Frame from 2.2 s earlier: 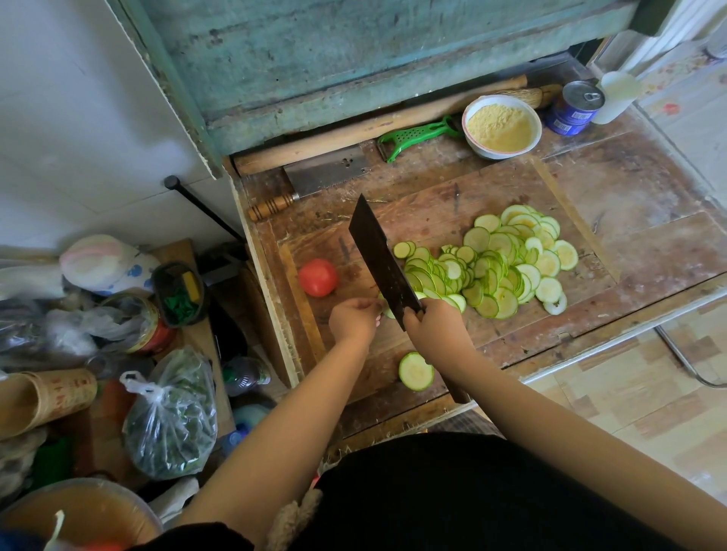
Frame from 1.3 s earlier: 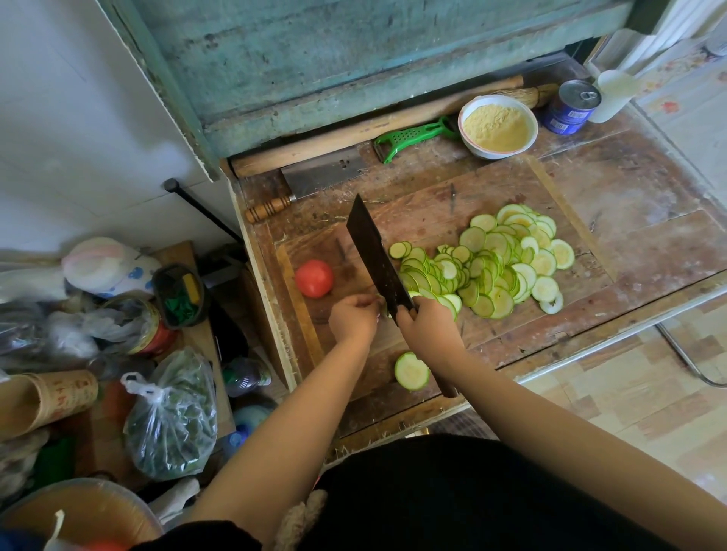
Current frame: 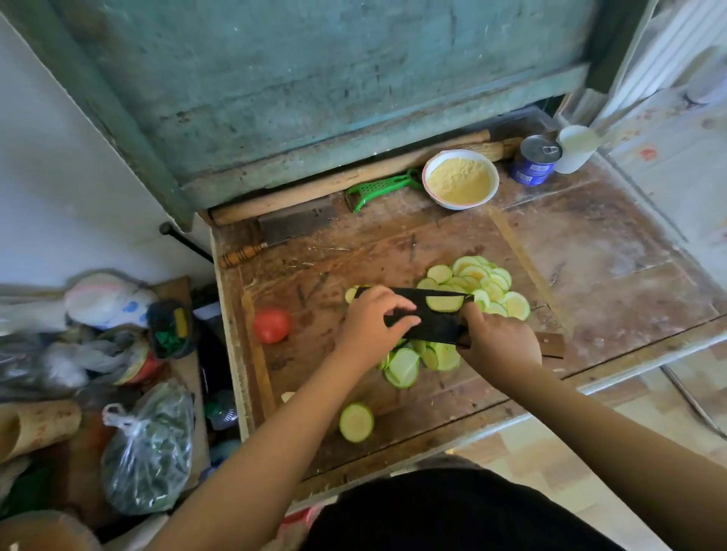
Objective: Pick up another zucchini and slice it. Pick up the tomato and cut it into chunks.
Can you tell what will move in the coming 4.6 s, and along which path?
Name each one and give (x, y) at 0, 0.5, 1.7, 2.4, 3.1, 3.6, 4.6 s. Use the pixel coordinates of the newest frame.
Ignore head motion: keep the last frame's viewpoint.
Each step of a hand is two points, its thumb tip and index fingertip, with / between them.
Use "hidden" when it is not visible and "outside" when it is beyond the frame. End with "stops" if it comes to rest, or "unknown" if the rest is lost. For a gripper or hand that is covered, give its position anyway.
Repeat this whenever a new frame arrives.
dark-bladed cleaver: (423, 315) (433, 325) (446, 324) (394, 304) (402, 293) (419, 276) (294, 302)
thick round zucchini piece: (356, 423) (356, 423) (356, 423) (358, 411) (381, 349) (398, 307) (384, 306)
thin zucchini slice: (444, 302) (449, 305) (411, 283) stops
left hand: (411, 312)/(410, 307) (473, 307)/(471, 299) (420, 258)/(415, 252) (382, 416)/(345, 396) (369, 346)/(364, 344) (388, 309)/(374, 304) (283, 333)/(269, 301)
right hand: (468, 354)/(474, 330) (491, 358)/(496, 330) (498, 346)/(510, 327) (425, 333)/(445, 314) (431, 326)/(452, 311) (445, 307)/(467, 297) (310, 333)/(323, 331)

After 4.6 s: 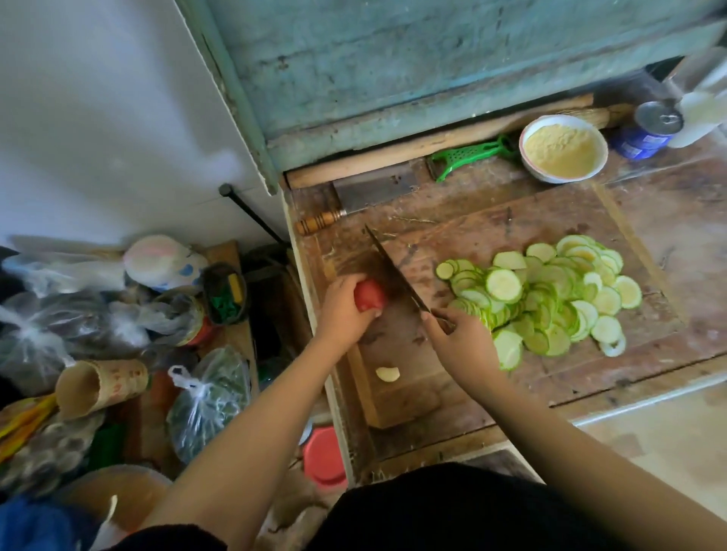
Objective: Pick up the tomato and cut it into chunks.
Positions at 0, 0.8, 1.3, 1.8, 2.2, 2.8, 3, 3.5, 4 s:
dark-bladed cleaver: (402, 276) (379, 276) (374, 281) (358, 268) (355, 269) (371, 283) (374, 286) (377, 272) (364, 279)
red tomato: (368, 295) (374, 300) (374, 300) (374, 300) (374, 301) (376, 301) (382, 301) (377, 308) (383, 304)
left hand: (381, 307)/(363, 273) (370, 294)/(359, 293) (371, 291)/(359, 294) (372, 289)/(366, 292) (372, 290)/(361, 293) (370, 289)/(360, 287) (371, 289)/(363, 281) (366, 296)/(356, 306) (375, 298)/(363, 308)
right hand: (425, 310)/(430, 308) (411, 312)/(411, 329) (409, 313)/(408, 327) (394, 303)/(408, 323) (388, 299)/(405, 319) (402, 316)/(414, 335) (407, 321)/(419, 339) (408, 309)/(413, 329) (400, 317)/(410, 338)

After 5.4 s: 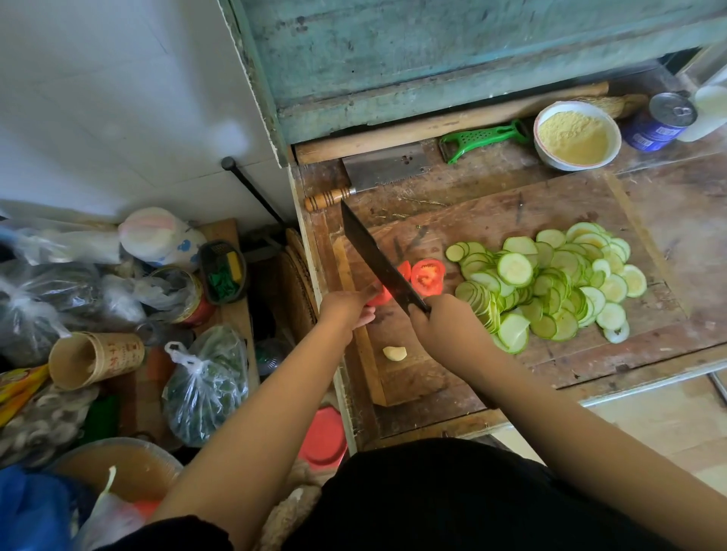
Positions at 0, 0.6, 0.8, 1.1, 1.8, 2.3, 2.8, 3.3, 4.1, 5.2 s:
dark-bladed cleaver: (382, 261) (380, 262) (368, 254) (371, 246) (375, 255) (373, 252) (368, 242) (386, 256) (370, 266) (377, 257)
left hand: (385, 281)/(373, 298) (391, 288)/(377, 296) (386, 293)/(376, 298) (380, 291)/(371, 296) (382, 285)/(373, 295) (388, 290)/(375, 293) (379, 283)/(371, 295) (378, 288)/(368, 290) (372, 296)/(368, 293) (374, 280)/(371, 284)
right hand: (413, 304)/(418, 322) (408, 308)/(417, 323) (394, 298)/(397, 304) (398, 283)/(405, 293) (402, 298)/(408, 309) (400, 295)/(405, 308) (389, 279)/(396, 291) (410, 298)/(415, 305) (397, 310)/(403, 320) (392, 305)/(396, 313)

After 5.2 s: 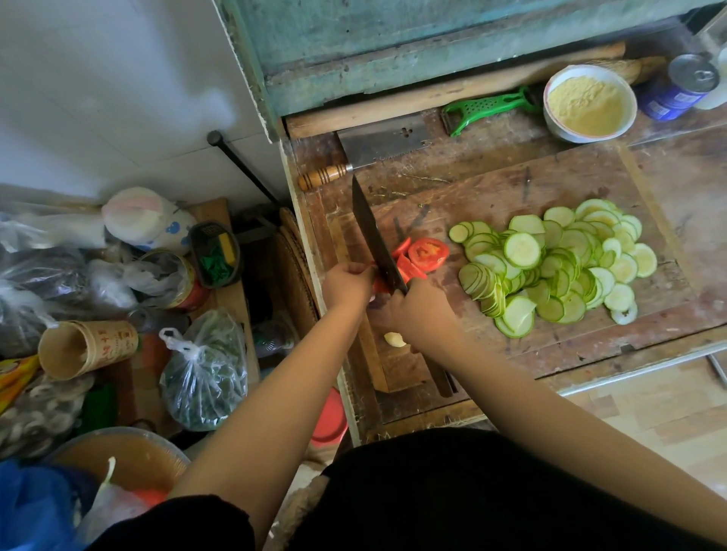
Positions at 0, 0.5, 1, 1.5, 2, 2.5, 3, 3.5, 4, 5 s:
dark-bladed cleaver: (378, 241) (385, 222) (436, 212) (468, 223) (463, 232) (443, 228) (441, 219) (451, 240) (445, 249) (486, 231)
red tomato: (409, 262) (411, 257) (403, 262) (419, 256) (426, 265) (425, 264) (422, 269) (421, 264) (423, 268) (436, 259)
left hand: (375, 264)/(372, 268) (369, 261)/(368, 265) (386, 260)/(371, 244) (443, 270)/(420, 238) (444, 277)/(426, 248) (439, 265)/(426, 262) (435, 274)/(433, 256) (424, 261)/(419, 256) (420, 267)/(423, 266) (448, 261)/(447, 232)
right hand: (395, 291)/(399, 299) (405, 265)/(407, 271) (459, 263)/(461, 277) (484, 275)/(484, 284) (476, 284)/(477, 294) (457, 278)/(456, 289) (456, 268)/(451, 275) (468, 293)/(467, 306) (462, 300)/(455, 308) (497, 290)/(495, 305)

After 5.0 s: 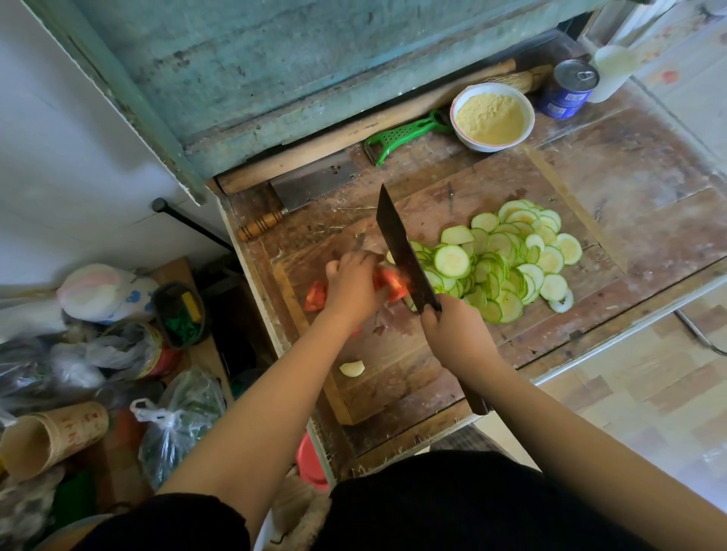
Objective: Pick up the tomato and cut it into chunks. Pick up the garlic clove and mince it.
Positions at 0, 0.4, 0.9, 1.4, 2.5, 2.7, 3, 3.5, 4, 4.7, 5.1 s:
dark-bladed cleaver: (406, 252) (401, 250) (392, 252) (372, 237) (400, 239) (389, 242) (381, 263) (380, 287) (397, 296) (409, 302) (408, 299)
red tomato: (375, 284) (377, 289) (372, 291) (366, 289) (333, 297) (328, 305) (320, 305) (322, 284) (327, 295) stops
garlic clove: (352, 368) (352, 368) (352, 368) (352, 368) (352, 368) (352, 368) (352, 368) (352, 368) (378, 348) (396, 341) (398, 337)
left hand: (386, 284)/(381, 256) (382, 285)/(382, 284) (381, 286)/(381, 287) (374, 290)/(372, 295) (378, 284)/(380, 270) (356, 276)/(358, 262) (372, 289)/(362, 267) (363, 320)/(354, 293) (383, 358)/(378, 344) (394, 346)/(397, 341) (393, 343)/(400, 341)
right hand: (426, 305)/(428, 320) (420, 301)/(422, 319) (407, 300)/(410, 315) (393, 289)/(393, 293) (424, 286)/(422, 299) (414, 291)/(416, 304) (405, 305)/(407, 318) (404, 332)/(404, 341) (427, 341)/(427, 353) (433, 353)/(432, 361) (431, 350)/(430, 359)

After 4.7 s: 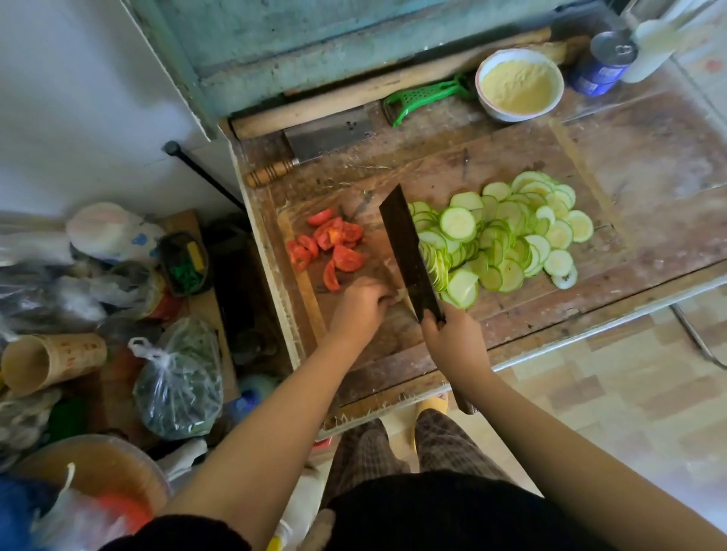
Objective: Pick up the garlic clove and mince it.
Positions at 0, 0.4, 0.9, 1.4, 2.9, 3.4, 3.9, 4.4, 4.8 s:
dark-bladed cleaver: (410, 257) (409, 253) (404, 250) (399, 246) (409, 258) (407, 259) (401, 259) stops

